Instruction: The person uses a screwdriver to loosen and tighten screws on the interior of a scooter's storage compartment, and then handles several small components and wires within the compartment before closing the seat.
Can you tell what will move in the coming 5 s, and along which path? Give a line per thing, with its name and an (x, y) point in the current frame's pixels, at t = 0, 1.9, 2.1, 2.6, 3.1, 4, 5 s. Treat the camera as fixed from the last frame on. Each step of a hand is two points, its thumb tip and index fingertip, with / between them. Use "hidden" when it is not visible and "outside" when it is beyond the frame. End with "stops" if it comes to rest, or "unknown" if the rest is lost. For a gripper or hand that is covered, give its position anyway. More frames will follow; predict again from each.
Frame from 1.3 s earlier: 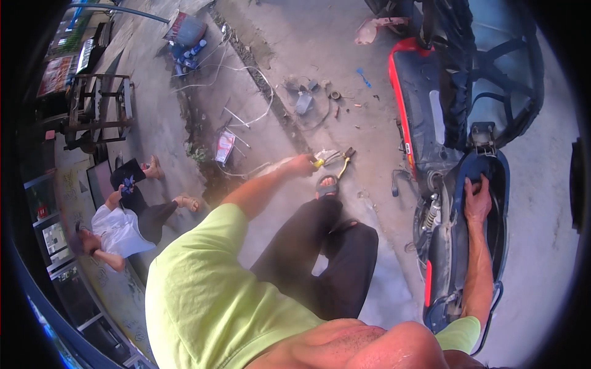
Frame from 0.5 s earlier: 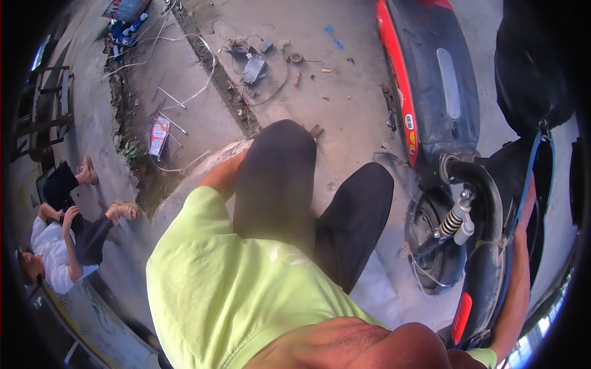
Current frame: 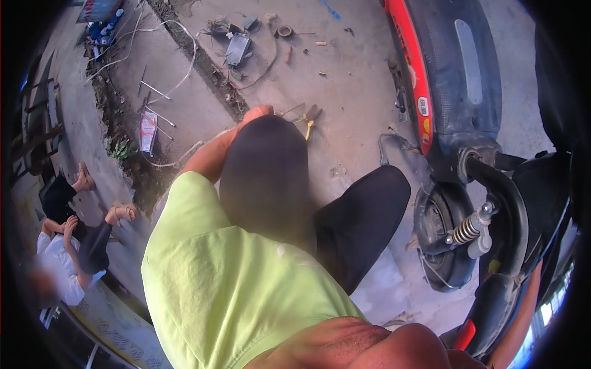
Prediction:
yellow-handled screwdriver: (283, 113) (273, 90) stops
small metal screw: hidden hidden (574, 172) hidden (545, 195) (522, 188) (532, 183)
right hand: (533, 202)/(541, 188) (524, 166)/(533, 158) (524, 170)/(534, 161) (522, 177)/(529, 161) (538, 188)/(542, 176) (522, 195)/(520, 191) (531, 185)/(533, 177)

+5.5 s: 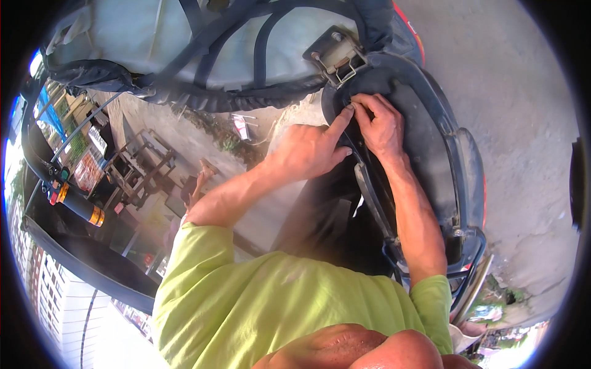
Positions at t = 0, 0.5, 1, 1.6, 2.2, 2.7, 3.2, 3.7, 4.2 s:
left hand: (341, 152)/(345, 109) (344, 154)/(346, 113) (345, 153)/(348, 115) (348, 154)/(348, 116) (352, 149)/(353, 115) (352, 152)/(354, 115) (350, 153)/(353, 113) (348, 136)/(347, 108) (355, 136)/(351, 109)
right hand: (357, 103)/(356, 97) (354, 98)/(357, 95) (357, 98)/(356, 94) (358, 98)/(360, 95) (362, 97)/(362, 93) (363, 99)/(365, 94) (360, 98)/(363, 98) (366, 95)/(367, 93) (369, 93)/(371, 91)

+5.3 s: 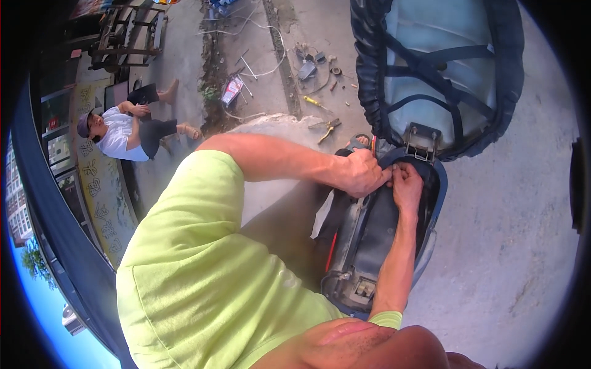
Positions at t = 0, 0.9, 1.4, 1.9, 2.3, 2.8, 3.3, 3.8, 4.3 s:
left hand: (372, 185)/(385, 169) (372, 185)/(389, 170) (369, 185)/(389, 170) (367, 183)/(384, 168) (369, 186)/(389, 171) (342, 142)/(348, 86) (296, 186)/(301, 159) (301, 176)/(307, 159) (326, 198)/(336, 176)

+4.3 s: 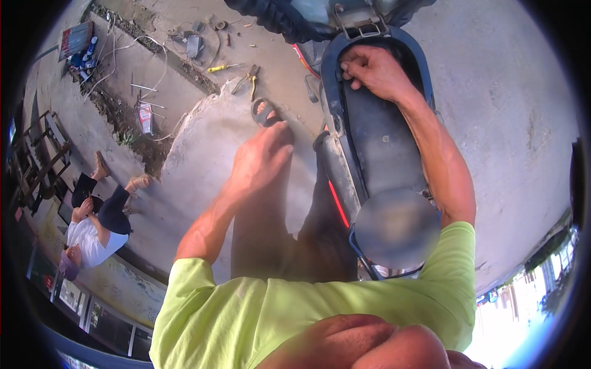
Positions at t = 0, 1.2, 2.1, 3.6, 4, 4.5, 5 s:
left hand: (291, 151)/(285, 121) (351, 120)/(337, 71) (349, 119)/(337, 72) (348, 118)/(338, 74) (350, 119)/(341, 75) (351, 125)/(348, 84) (261, 92)/(259, 90)
right hand: (346, 66)/(345, 66) (345, 62)/(343, 64) (347, 66)/(344, 64) (345, 64)/(344, 63) (347, 67)/(345, 62) (352, 64)/(352, 62) (402, 68)/(403, 65)

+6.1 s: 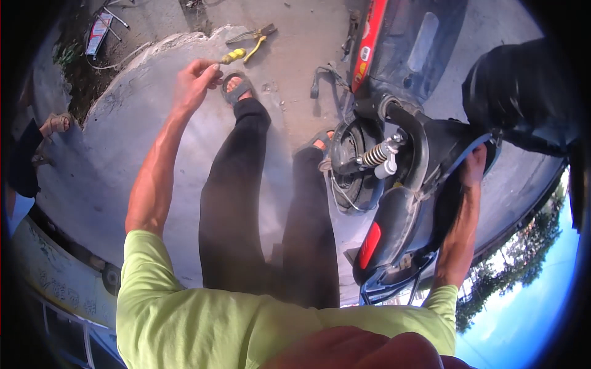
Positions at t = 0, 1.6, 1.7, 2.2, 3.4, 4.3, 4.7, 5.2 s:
yellow-handled screwdriver: (231, 57) (486, 167) (488, 168) (489, 165) (491, 168) (477, 159) (485, 164) (486, 171)
left hand: (215, 65)/(218, 64) (435, 123)/(427, 98) (436, 123)/(427, 96) (434, 123)/(426, 95) (431, 121)/(422, 90) (431, 121)/(420, 92) (430, 118)/(419, 92) (436, 118)/(425, 93)
right hand: (464, 144)/(465, 135) (485, 167)/(490, 154) (487, 167)/(492, 153) (488, 164)/(490, 148) (487, 164)/(491, 150) (479, 156)/(475, 147) (488, 159)/(485, 145) (492, 162)/(479, 156)

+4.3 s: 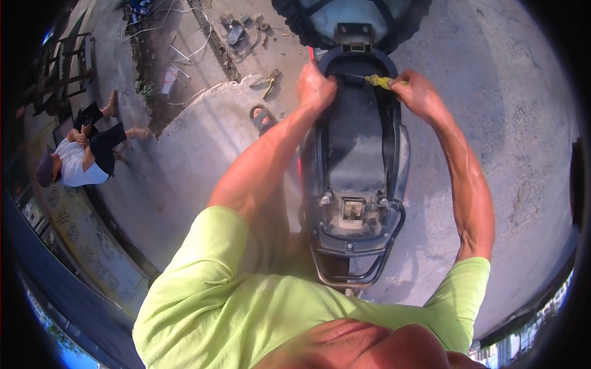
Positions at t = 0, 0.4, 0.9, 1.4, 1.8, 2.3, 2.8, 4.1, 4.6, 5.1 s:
right hand: (394, 84)/(400, 84) (398, 79)/(400, 74) (403, 79)/(403, 88) (402, 67)/(404, 70) (400, 63)/(399, 77) (395, 61)/(406, 74) (393, 64)/(407, 74) (401, 65)/(401, 87) (398, 63)/(402, 84) (405, 67)/(405, 86)

